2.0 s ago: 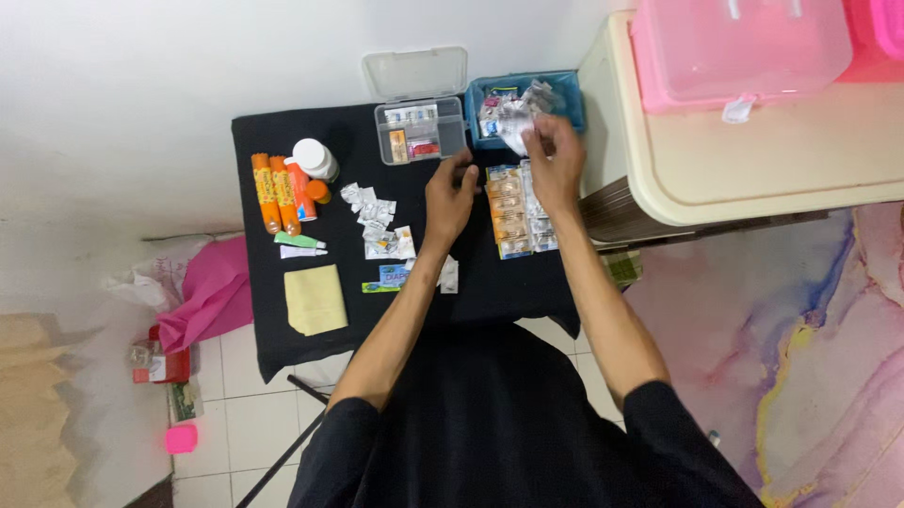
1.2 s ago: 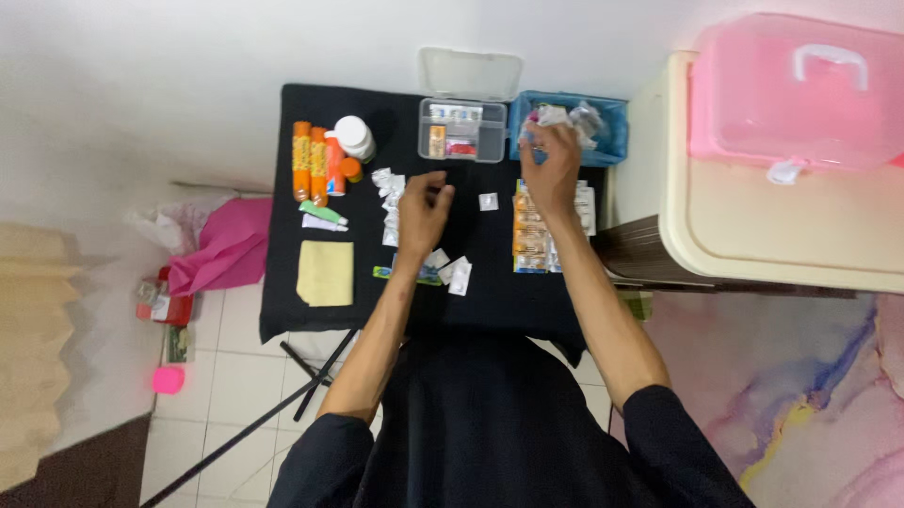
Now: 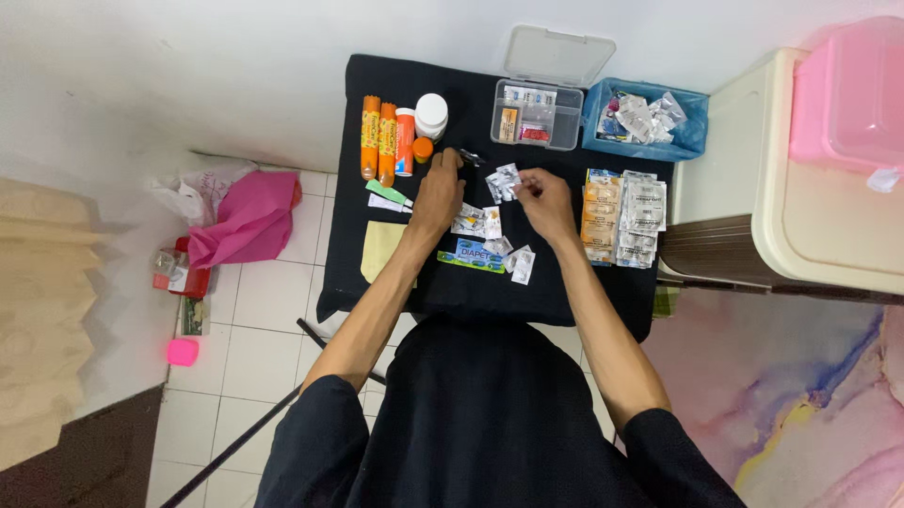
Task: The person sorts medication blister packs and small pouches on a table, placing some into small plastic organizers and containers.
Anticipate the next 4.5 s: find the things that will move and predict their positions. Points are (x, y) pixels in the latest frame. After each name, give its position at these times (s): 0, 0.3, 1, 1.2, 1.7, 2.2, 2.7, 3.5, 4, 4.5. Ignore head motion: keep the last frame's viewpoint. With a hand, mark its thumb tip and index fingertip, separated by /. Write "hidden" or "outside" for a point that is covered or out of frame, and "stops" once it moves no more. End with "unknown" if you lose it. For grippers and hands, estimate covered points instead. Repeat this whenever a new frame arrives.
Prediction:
silver printed pill strips: (503, 182) (534, 182) (547, 185) (540, 186) (564, 186) (634, 176) (692, 120) (667, 120) stops
small silver blister pack: (478, 148) (478, 144) (487, 156) (512, 173) (558, 186) (644, 170) hidden hidden hidden hidden
small orange and silver pill packet: hidden hidden hidden hidden hidden hidden hidden (563, 190) (592, 181) (603, 178)
left hand: (463, 180)/(459, 156) (475, 168)/(470, 126) (486, 156)/(477, 154) (507, 178)/(505, 178) (567, 188)/(571, 190) (644, 179)/(643, 160) (649, 150)/(654, 133) (576, 197)/(576, 179) (604, 186)/(602, 179) (607, 181)/(612, 165)
right hand: (512, 185)/(510, 174) (545, 182)/(542, 181) (560, 187)/(557, 184) (555, 188)/(552, 185) (578, 194)/(575, 187) (657, 182)/(654, 172) (738, 118)/(742, 100) (609, 186)/(610, 169) (615, 181)/(602, 179) (626, 182)/(620, 175)

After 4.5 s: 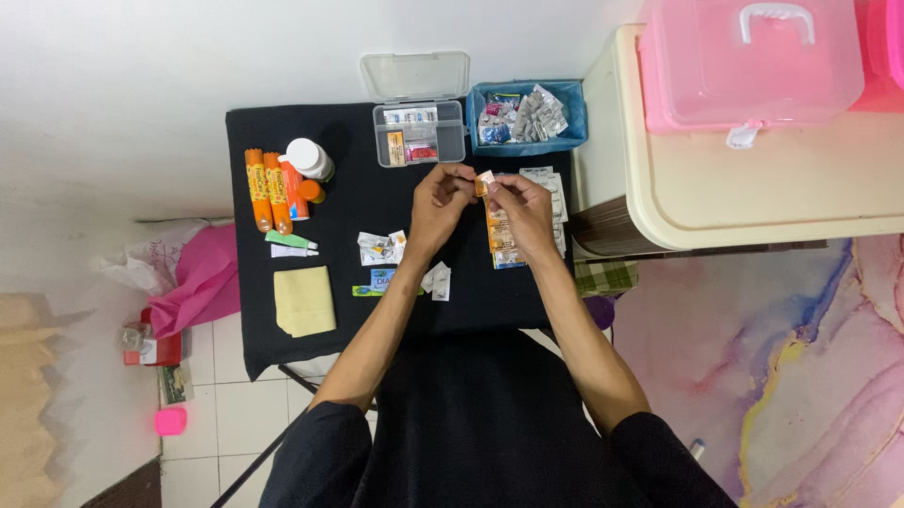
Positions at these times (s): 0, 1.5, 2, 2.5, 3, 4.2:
small orange and silver pill packet: (484, 182) (501, 107) stops
white and orange pill packet: (441, 284) (441, 284) (443, 280) (436, 234) (428, 231) (438, 136)
orange and white pill sachet: hidden hidden hidden (419, 223) (409, 226) (412, 199)
left hand: (471, 190)/(472, 173) (409, 205)/(405, 196) (397, 240)/(395, 232) (415, 237)/(416, 215) (406, 226)/(414, 222) (399, 191)/(405, 184)
right hand: (490, 186)/(485, 181) (440, 267)/(431, 245) (438, 282)/(441, 274) (425, 246)/(421, 236) (421, 230)/(421, 217) (440, 139)/(442, 144)

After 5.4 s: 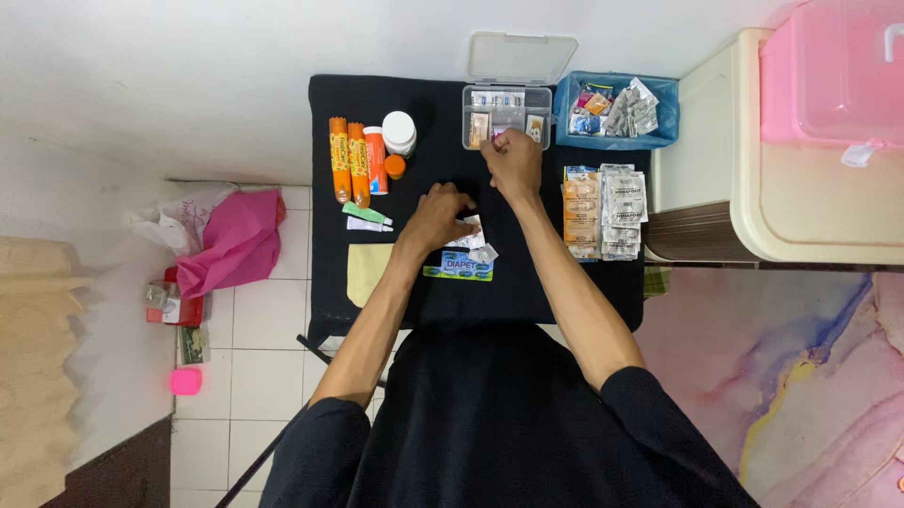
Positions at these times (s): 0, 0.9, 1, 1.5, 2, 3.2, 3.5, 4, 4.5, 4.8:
white sachet with orange print: (472, 230) (518, 179) (529, 158) (530, 128) stops
small white pill packet: (486, 254) (486, 254) (486, 254) (486, 254) (486, 254) (510, 220) (521, 141) (515, 134) hidden hidden
small white pill packet: hidden (490, 252) (490, 252) (490, 252) (490, 252) (490, 252) (490, 252) (494, 250) (501, 232) (512, 221)
left hand: (473, 230)/(470, 208) (520, 176)/(515, 163) (511, 164)/(506, 154) (489, 153)/(489, 145) (468, 205)/(467, 196) (508, 219)/(510, 211) (487, 239)/(485, 225) (486, 258)/(490, 240) (486, 231)/(489, 216) (499, 224)/(502, 206)
right hand: (480, 136)/(488, 150) (530, 184)/(531, 176) (540, 164)/(541, 158) (543, 132)/(543, 127) (501, 204)/(499, 201) (516, 220)/(516, 204) (528, 137)/(527, 119) (519, 135)/(517, 129) (507, 228)/(503, 217) (509, 223)/(508, 212)

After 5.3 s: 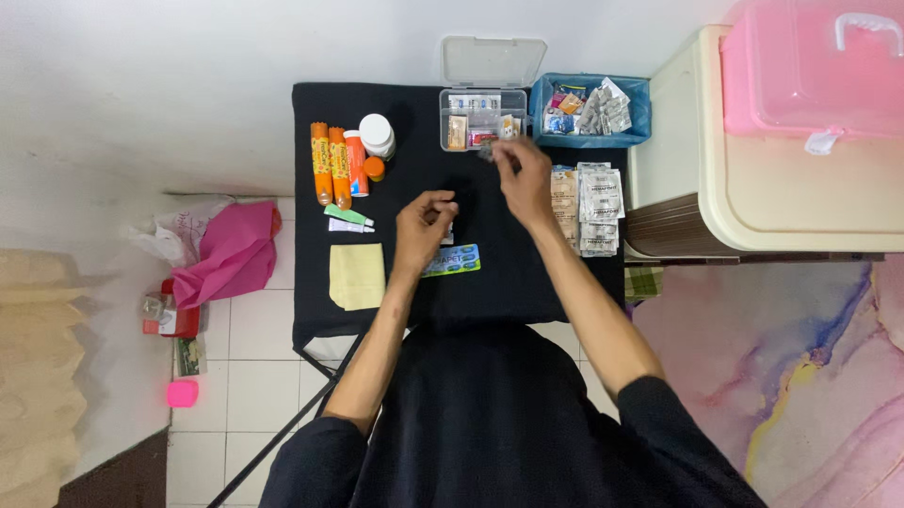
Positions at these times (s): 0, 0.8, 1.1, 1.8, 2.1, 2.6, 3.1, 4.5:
blue and green Diapet pack: (453, 260) (449, 267) (446, 265) (473, 264) (528, 247) (573, 209) (576, 207) (565, 207)
silver and white foil pill packets: (430, 229) (430, 229) (430, 229) (430, 229) (430, 229) (430, 229) (430, 229) (423, 209)
left hand: (454, 205)/(454, 194) (435, 277)/(426, 254) (437, 280)/(430, 251) (452, 267)/(430, 251) (517, 259)/(515, 242) (557, 215)/(551, 200) (574, 218)/(561, 195) (415, 219)/(418, 216)
right hand: (495, 149)/(493, 144) (468, 206)/(470, 197) (458, 284)/(460, 249) (478, 272)/(481, 263) (525, 258)/(531, 248) (619, 217)/(637, 193) (610, 215)/(622, 200) (433, 248)/(443, 207)

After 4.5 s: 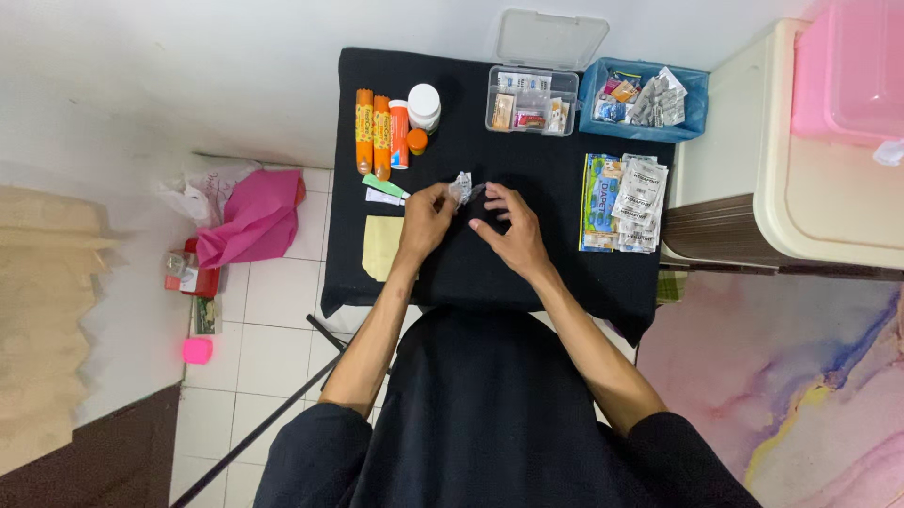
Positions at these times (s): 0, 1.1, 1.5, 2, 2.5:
silver and white foil pill packets: (460, 188) (523, 207) (575, 191) (658, 87) (653, 82)
left hand: (455, 195)/(457, 193) (523, 213)/(528, 214) (585, 198)/(589, 203) (622, 128)/(614, 109) (627, 114)/(649, 93)
right hand: (472, 225)/(486, 184) (533, 211)/(530, 208) (598, 204)/(596, 195) (687, 82)/(700, 73) (671, 110)/(678, 93)

